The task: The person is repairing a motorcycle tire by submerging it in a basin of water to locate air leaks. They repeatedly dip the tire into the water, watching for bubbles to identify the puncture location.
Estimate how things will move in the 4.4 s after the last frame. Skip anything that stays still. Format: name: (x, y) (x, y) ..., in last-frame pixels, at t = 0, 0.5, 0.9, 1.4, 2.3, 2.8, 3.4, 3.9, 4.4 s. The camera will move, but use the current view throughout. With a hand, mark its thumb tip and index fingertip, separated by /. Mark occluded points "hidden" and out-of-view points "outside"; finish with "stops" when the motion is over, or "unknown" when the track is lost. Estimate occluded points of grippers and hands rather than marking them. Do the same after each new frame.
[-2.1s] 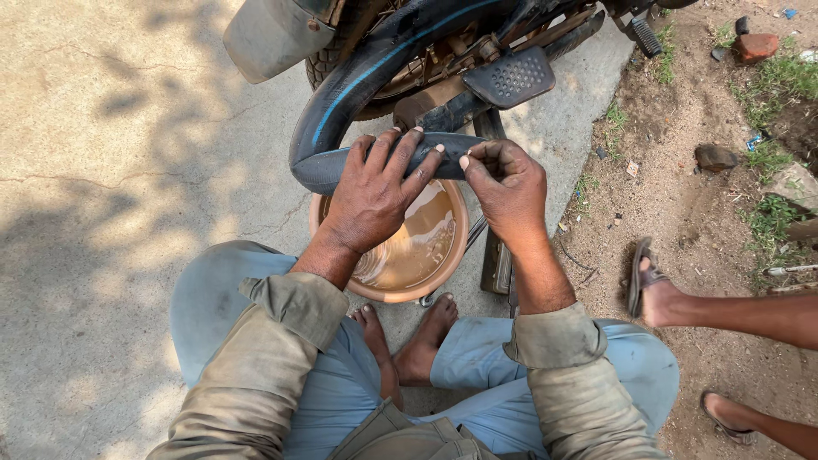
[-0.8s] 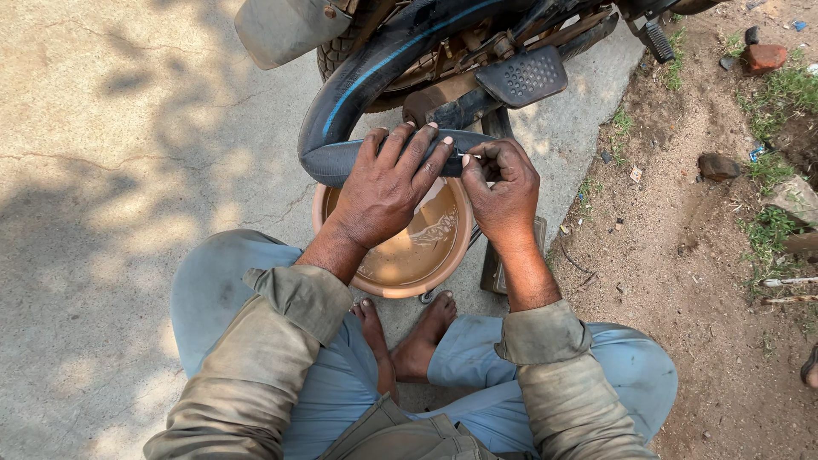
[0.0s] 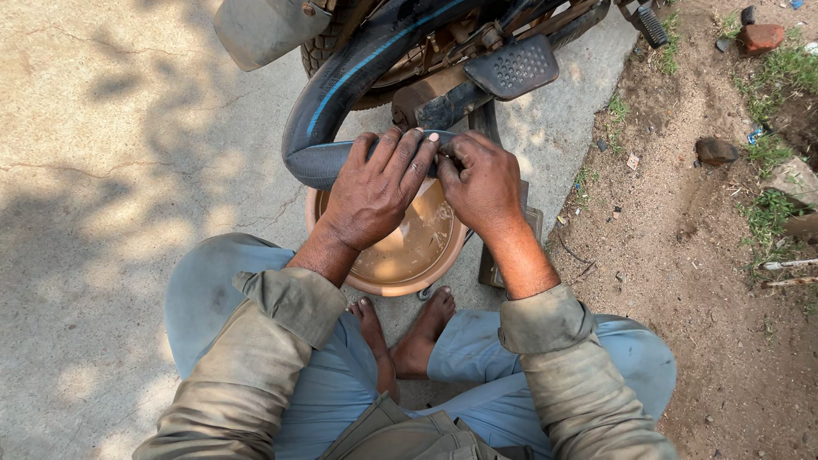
black inner tube with blue stripe: (313, 121) (317, 123) (321, 126) (387, 226) (382, 201) (380, 199) stops
left hand: (411, 179)/(429, 133) (409, 178)/(428, 138) (417, 182)/(425, 135) (348, 235)/(356, 199) (342, 186)/(334, 179) (344, 185)/(336, 179) (346, 184)/(336, 178) (340, 182)/(331, 175) (344, 172)/(342, 151)
right hand: (442, 159)/(445, 153) (455, 161)/(459, 158) (495, 161)/(494, 143) (446, 196)/(443, 180) (424, 202)/(429, 175) (420, 195)/(427, 171) (417, 195)/(424, 168) (416, 198)/(420, 170) (413, 192)/(412, 170)

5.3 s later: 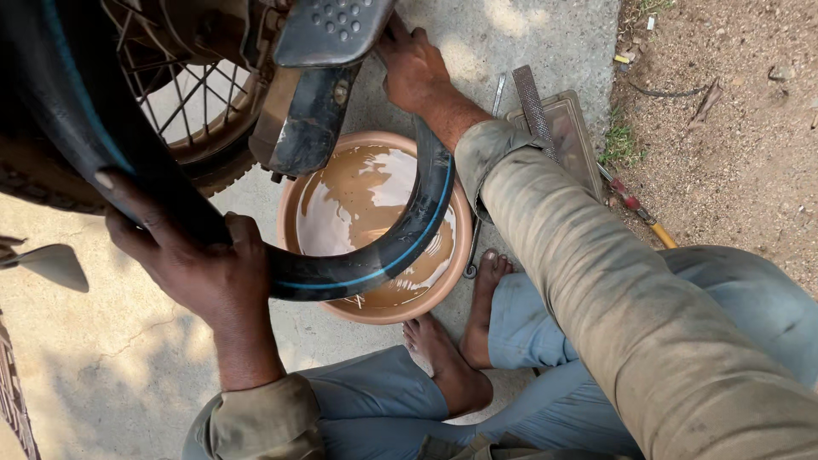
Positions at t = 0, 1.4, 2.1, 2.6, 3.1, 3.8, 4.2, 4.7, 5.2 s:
black inner tube with blue stripe: (326, 275) (378, 226) (376, 217) (379, 207) (381, 210) (379, 211) (380, 210) (331, 247) (344, 224)
left hand: (231, 241)/(124, 202) (297, 231)/(270, 210) (313, 214)/(285, 189) (325, 213)/(303, 192) (327, 211)/(304, 191) (327, 223)/(306, 205) (356, 262)/(358, 216) (316, 288)/(322, 263) (333, 278)/(325, 263)
right hand: (389, 82)/(369, 29) (430, 195)/(419, 141) (415, 199)/(400, 142) (416, 185)/(402, 144) (417, 186)/(400, 148) (410, 188)/(394, 145) (406, 189)/(395, 153) (357, 225)/(342, 207) (366, 153)/(336, 113)

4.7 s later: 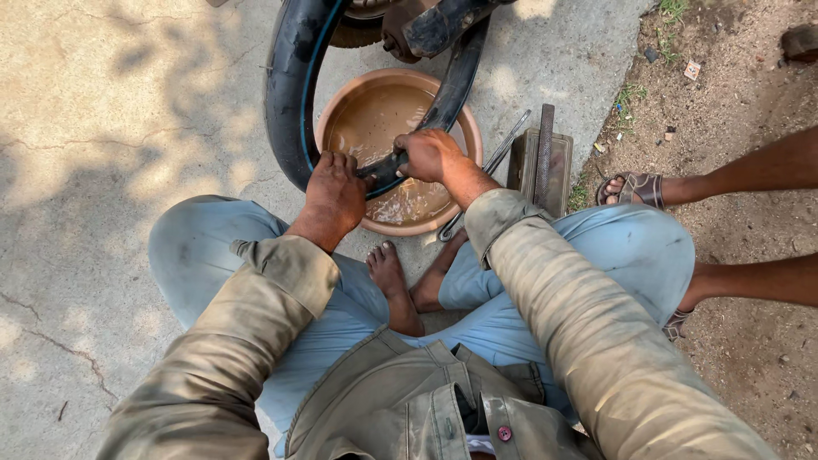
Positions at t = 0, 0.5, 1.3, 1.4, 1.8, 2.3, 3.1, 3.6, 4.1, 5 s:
black inner tube with blue stripe: (381, 174) (394, 168) (400, 167) (403, 163) (406, 163) (401, 161) (402, 148) (384, 186) (420, 146) (403, 173)
left hand: (358, 192)/(367, 181) (368, 196)/(361, 188) (387, 211)/(375, 189) (386, 210)/(375, 189) (382, 213)/(373, 189) (385, 206)/(375, 186) (400, 143)/(383, 79) (384, 124)/(337, 45) (448, 17)/outside (365, 151)/(346, 101)
right hand: (407, 172)/(402, 155) (437, 132)/(431, 98) (439, 118)/(433, 99) (438, 118)/(431, 100) (442, 117)/(436, 99) (434, 123)/(426, 108) (437, 109)/(449, 95) (455, 76)/(475, 60) (480, 101)/(478, 62) (459, 152)/(461, 139)

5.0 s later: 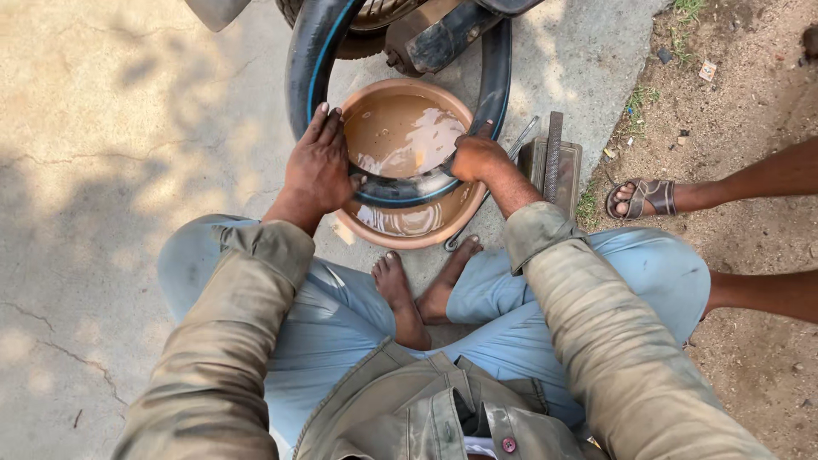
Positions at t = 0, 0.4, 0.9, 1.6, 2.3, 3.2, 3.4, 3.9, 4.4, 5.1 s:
black inner tube with blue stripe: (399, 190) (402, 186) (403, 183) (406, 177) (409, 177) (411, 166) (423, 163) (457, 174) (397, 192) (394, 187)
left hand: (357, 175)/(336, 124) (356, 172)/(340, 147) (359, 173)/(346, 154) (364, 176)/(352, 156) (365, 173)/(351, 152) (373, 88)/outside (390, 55)/outside outside (339, 149)/(331, 98) (341, 168)/(329, 134)
right hand: (457, 165)/(459, 150) (444, 175)/(447, 135) (440, 176)/(445, 134) (444, 166)/(444, 133) (439, 170)/(445, 136) (472, 92)/(490, 38) (478, 88)/(484, 43) (497, 160)/(501, 131) (448, 165)/(468, 142) (438, 186)/(442, 151)

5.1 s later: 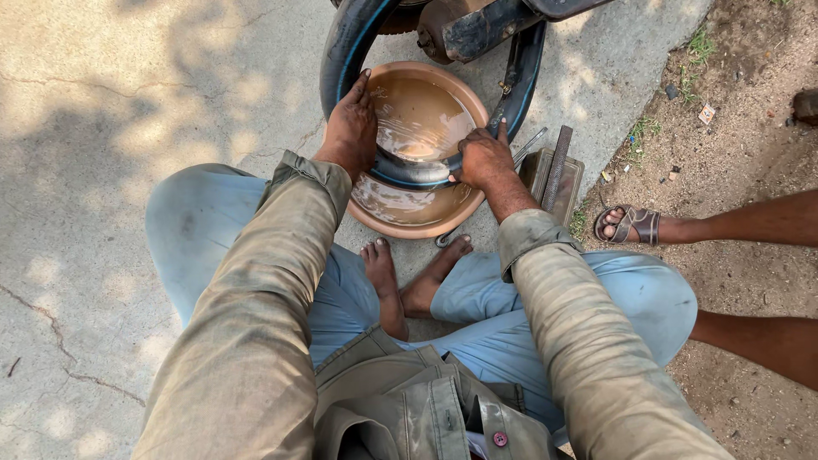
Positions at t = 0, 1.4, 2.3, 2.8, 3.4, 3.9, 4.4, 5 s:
black inner tube with blue stripe: (413, 172) (416, 171) (431, 163) (452, 146) (457, 174) (434, 162) stops
left hand: (369, 141)/(365, 106) (381, 145)/(376, 118) (394, 89)/(393, 2) (464, 0)/outside outside (390, 132)/(390, 68) (390, 128)/(384, 97) (392, 132)/(385, 111)
right hand: (454, 182)/(464, 150) (456, 177)/(456, 158) (498, 108)/(541, 63) (515, 112)/(523, 71) (517, 152)/(533, 122) (481, 159)/(483, 130) (468, 167)/(475, 129) (475, 152)/(473, 128)

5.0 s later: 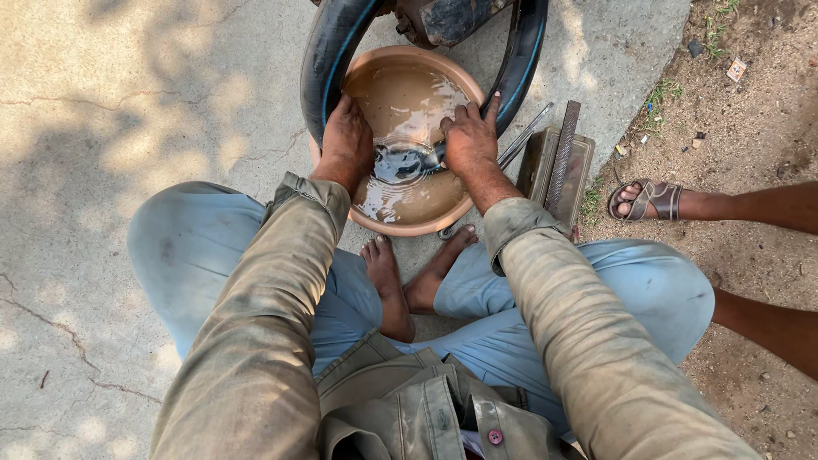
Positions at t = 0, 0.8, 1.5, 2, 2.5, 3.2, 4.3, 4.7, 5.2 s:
black inner tube with blue stripe: (406, 162) (407, 153) (417, 164) (453, 147) (426, 153) (410, 147) (414, 145) (415, 145) (431, 138)
left hand: (363, 141)/(354, 119) (361, 139)/(355, 112) (365, 97)/(331, 16) outside unknown
right hand: (453, 151)/(449, 126) (449, 152)/(448, 124) (493, 85)/(515, 46) (505, 104)/(512, 62) (493, 123)/(499, 111) (463, 153)/(462, 114) (457, 138)/(458, 127) (458, 137)/(457, 125) (489, 117)/(499, 105)

